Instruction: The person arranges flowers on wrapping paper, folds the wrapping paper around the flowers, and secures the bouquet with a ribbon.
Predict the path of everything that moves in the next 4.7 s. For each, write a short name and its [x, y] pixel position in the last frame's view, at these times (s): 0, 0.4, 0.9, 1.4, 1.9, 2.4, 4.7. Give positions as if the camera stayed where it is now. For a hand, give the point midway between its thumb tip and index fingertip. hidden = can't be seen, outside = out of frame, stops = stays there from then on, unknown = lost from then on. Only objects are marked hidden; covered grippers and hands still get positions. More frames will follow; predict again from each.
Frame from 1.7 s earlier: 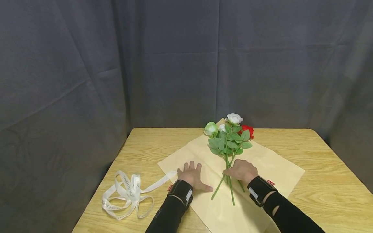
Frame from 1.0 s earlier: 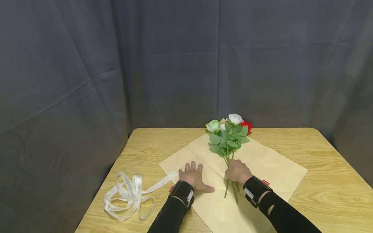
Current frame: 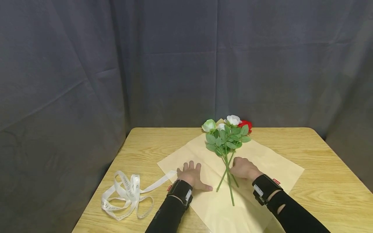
cream and green wrapping paper: [230, 178] [230, 178] [230, 178] [230, 178] [230, 178] [230, 178] [228, 169]
left hand: [205, 173] [205, 172] [205, 173] [205, 172] [206, 172] [209, 184] [210, 176]
right hand: [231, 167] [230, 170] [228, 170] [229, 168] [235, 182] [238, 197] [240, 172]

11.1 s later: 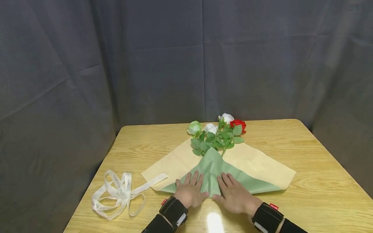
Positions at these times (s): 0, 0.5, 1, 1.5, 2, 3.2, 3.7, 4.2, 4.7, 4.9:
left hand: [205, 180] [199, 180] [192, 181] [187, 183] [184, 182] [175, 182] [171, 182] [170, 184] [179, 178] [197, 176]

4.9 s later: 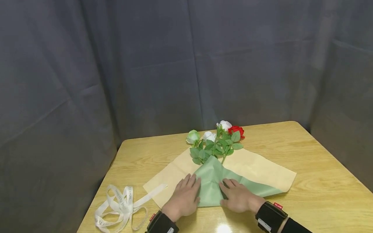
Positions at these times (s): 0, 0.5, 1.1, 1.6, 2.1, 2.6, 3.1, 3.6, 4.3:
left hand: [198, 184] [207, 189] [208, 194] [207, 197] stops
right hand: [219, 188] [217, 189] [222, 197] [224, 201] [232, 200] [237, 200] [241, 198] [245, 199] [252, 201]

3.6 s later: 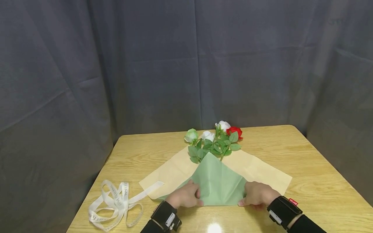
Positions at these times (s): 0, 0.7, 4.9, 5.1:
left hand: [200, 197] [201, 197] [204, 190] [205, 187]

